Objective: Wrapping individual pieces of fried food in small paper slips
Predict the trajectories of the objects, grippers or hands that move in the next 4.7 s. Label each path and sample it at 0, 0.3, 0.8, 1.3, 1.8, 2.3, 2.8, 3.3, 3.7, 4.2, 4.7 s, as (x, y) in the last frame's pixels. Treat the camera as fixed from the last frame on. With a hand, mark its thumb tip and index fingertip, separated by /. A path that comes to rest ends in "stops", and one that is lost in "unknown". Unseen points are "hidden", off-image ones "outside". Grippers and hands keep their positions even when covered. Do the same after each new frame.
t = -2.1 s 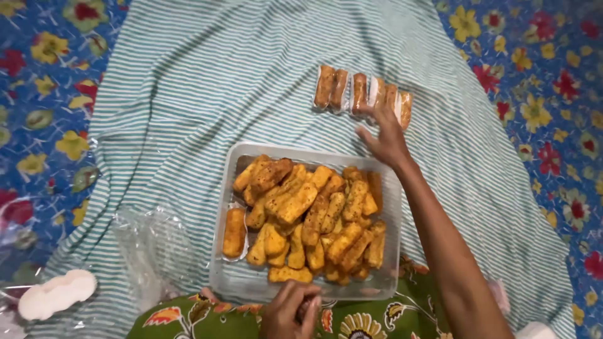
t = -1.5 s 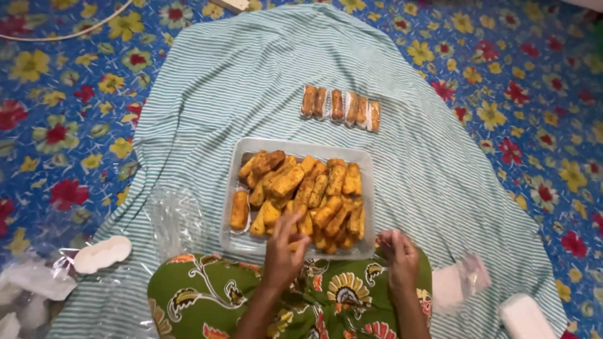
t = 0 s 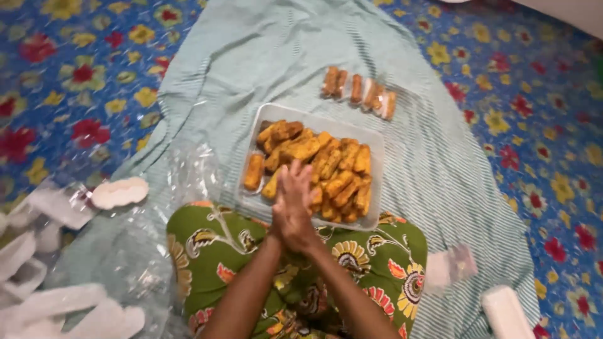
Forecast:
small clear plastic bag: hidden hidden hidden hidden hidden (135, 242) (141, 239) (55, 214) (281, 184) (320, 202) (325, 202)
left hand: (280, 198)/(289, 170) (286, 177)/(314, 165) (312, 188)/(306, 173) (59, 201)/(58, 197) (124, 219)/(115, 214) (111, 240)/(112, 234) (121, 241)/(126, 233) (66, 229)/(66, 225) (292, 202)/(298, 202) (311, 229)/(319, 222) (150, 189)/(153, 182)
right hand: (282, 201)/(295, 168) (300, 191)/(308, 164) (342, 210)/(366, 190) (342, 211)/(361, 191) (341, 211)/(359, 192) (343, 211)/(355, 195) (345, 215)/(355, 199) (343, 214)/(352, 200) (347, 212)/(355, 198) stops

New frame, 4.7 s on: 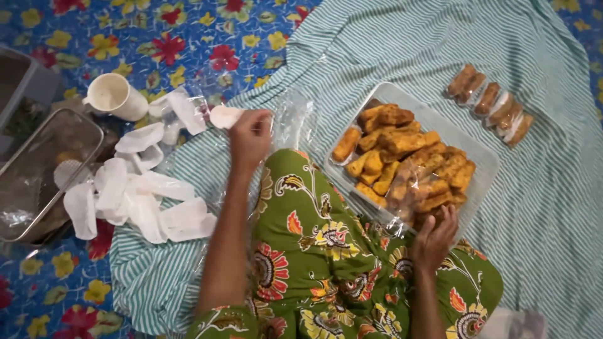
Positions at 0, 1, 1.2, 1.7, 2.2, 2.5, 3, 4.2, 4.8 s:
white paper liner: (139, 137) (163, 132) (213, 109) (418, 185) (415, 181) (400, 142) (376, 120) (384, 125) (390, 131)
fried food piece: (400, 142) (400, 142) (400, 142) (400, 142) (400, 142) (400, 142) (400, 142) (408, 136) (436, 127)
left hand: (265, 121)/(271, 116) (147, 120)/(151, 117) (199, 100)/(202, 93) (412, 174)/(414, 166) (416, 170)/(414, 169) (386, 134)/(391, 133) (362, 116)/(366, 110) (371, 120)/(375, 115) (378, 125)/(378, 122)
right hand: (432, 217)/(443, 206) (432, 222)/(441, 213) (433, 223)/(443, 213) (440, 222)/(442, 211) (418, 186)/(426, 177) (435, 156)/(440, 148) (396, 154)/(424, 124) (412, 165)/(413, 150) (421, 138)/(431, 135)

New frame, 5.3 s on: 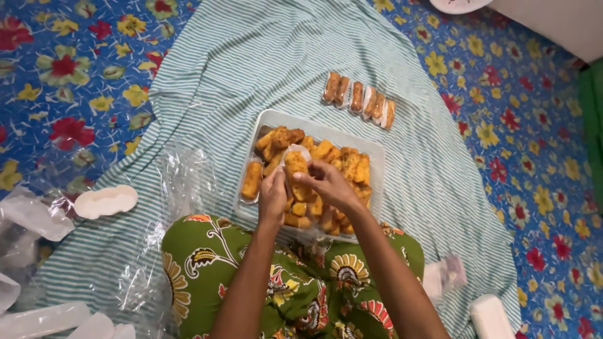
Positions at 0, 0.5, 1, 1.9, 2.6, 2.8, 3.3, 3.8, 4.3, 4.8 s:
white paper liner: (294, 165) (298, 171) (299, 170) (324, 190) (344, 216) (344, 217) (356, 216) (355, 212) (358, 213) (359, 218)
fried food piece: (298, 172) (304, 176) (304, 175) (319, 194) (340, 222) (338, 223) (351, 216) (349, 211) (352, 213) (352, 219)
left hand: (284, 170)/(290, 163) (288, 170)/(294, 163) (297, 170)/(300, 165) (326, 210)/(315, 179) (342, 244)/(346, 200) (339, 241)/(342, 202) (346, 226)/(346, 212) (344, 226)/(343, 204) (348, 228)/(344, 206) (352, 238)/(343, 199)
right hand: (292, 181)/(303, 180) (300, 183)/(309, 176) (309, 173)/(311, 164) (330, 205)/(329, 205) (360, 209)/(336, 199) (358, 211)/(334, 202) (377, 210)/(353, 198) (384, 212)/(359, 194) (386, 212)/(362, 193) (386, 214)/(360, 197)

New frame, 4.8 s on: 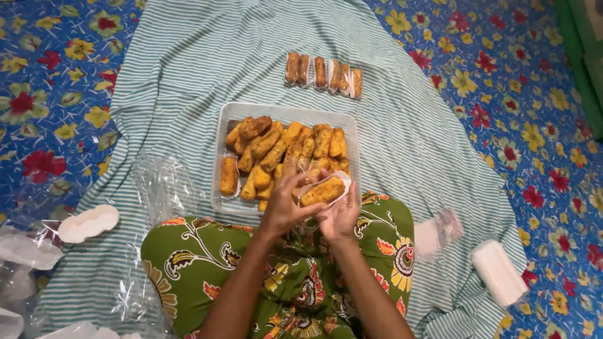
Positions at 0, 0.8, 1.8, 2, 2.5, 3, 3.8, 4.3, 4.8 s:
white paper liner: (329, 189) (327, 186) (303, 160) (276, 147) (272, 151) (290, 155) (283, 163) stops
fried food piece: (322, 192) (320, 191) (297, 169) (272, 157) (268, 159) (285, 160) (279, 165) stops
small clear plastic bag: (298, 171) (298, 171) (298, 171) (298, 171) (303, 185) (366, 172) (410, 198) (368, 209) (355, 186)
left hand: (325, 210)/(309, 174) (322, 208)/(313, 188) (301, 183)/(290, 166) (279, 170)/(265, 155) (274, 170)/(259, 156) (285, 172)/(275, 157) (299, 180)/(298, 170) (314, 196)/(319, 187) (315, 189)/(314, 191)
right hand: (356, 181)/(329, 170) (352, 176)/(322, 171) (346, 154)/(324, 149) (325, 168)/(329, 161) (308, 204)/(310, 206) (356, 192)/(354, 195) (371, 186)/(368, 189) (351, 195)/(349, 196) (341, 198)/(337, 199)

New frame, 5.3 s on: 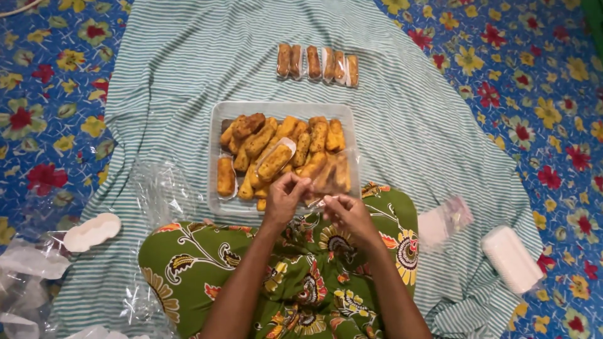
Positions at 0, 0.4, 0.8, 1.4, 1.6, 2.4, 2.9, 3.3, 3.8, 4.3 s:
small clear plastic bag: (332, 177) (329, 178) (335, 177) (325, 196) (326, 194) (320, 185) (322, 188) (313, 198) (312, 212) (316, 209)
left hand: (309, 179)/(307, 186) (314, 180)/(311, 195) (324, 194)/(322, 185) (317, 191)/(316, 201) (316, 192)/(310, 208) (319, 191)/(313, 194) (317, 195)/(313, 195) (324, 202)/(319, 198) (315, 196)/(312, 198) (318, 205)/(324, 202)
right hand: (326, 199)/(324, 206) (327, 191)/(324, 186) (329, 185)/(329, 193) (332, 190)/(324, 184) (338, 190)/(334, 184) (339, 185)/(324, 205) (316, 197)/(327, 190) (323, 193)/(325, 191) (329, 197)/(329, 189) (325, 200)/(323, 189)

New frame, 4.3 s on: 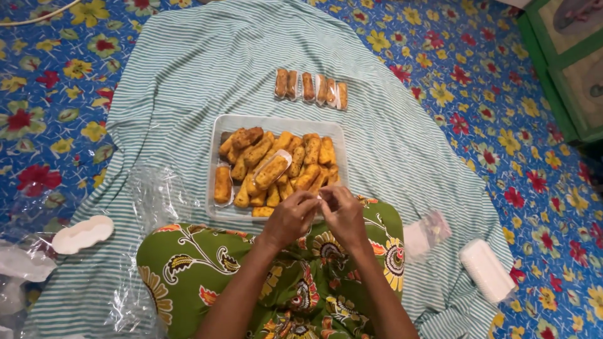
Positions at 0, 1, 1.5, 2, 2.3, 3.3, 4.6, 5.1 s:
white paper liner: (273, 169) (273, 169) (273, 169) (273, 169) (273, 169) (280, 164) (327, 194) (328, 205)
fried food piece: (270, 171) (270, 171) (270, 171) (270, 171) (270, 171) (275, 169) (316, 198) (321, 209)
small clear plastic bag: (320, 200) (343, 195) (345, 197) (355, 195) (353, 197) (364, 195) (378, 194) (370, 188)
left hand: (314, 209)/(319, 206) (319, 203)/(328, 192) (319, 205)/(331, 199) (328, 213)/(336, 196) (331, 215)/(333, 199) (279, 188)/(262, 158) (309, 217)/(309, 192) (313, 224)/(315, 201)
right hand: (321, 204)/(320, 193) (370, 185)/(362, 172) (373, 184)/(365, 172) (377, 192)/(349, 177) (364, 187)/(343, 180) (376, 182)/(355, 174) (394, 181)/(370, 173) (387, 178)/(364, 170)

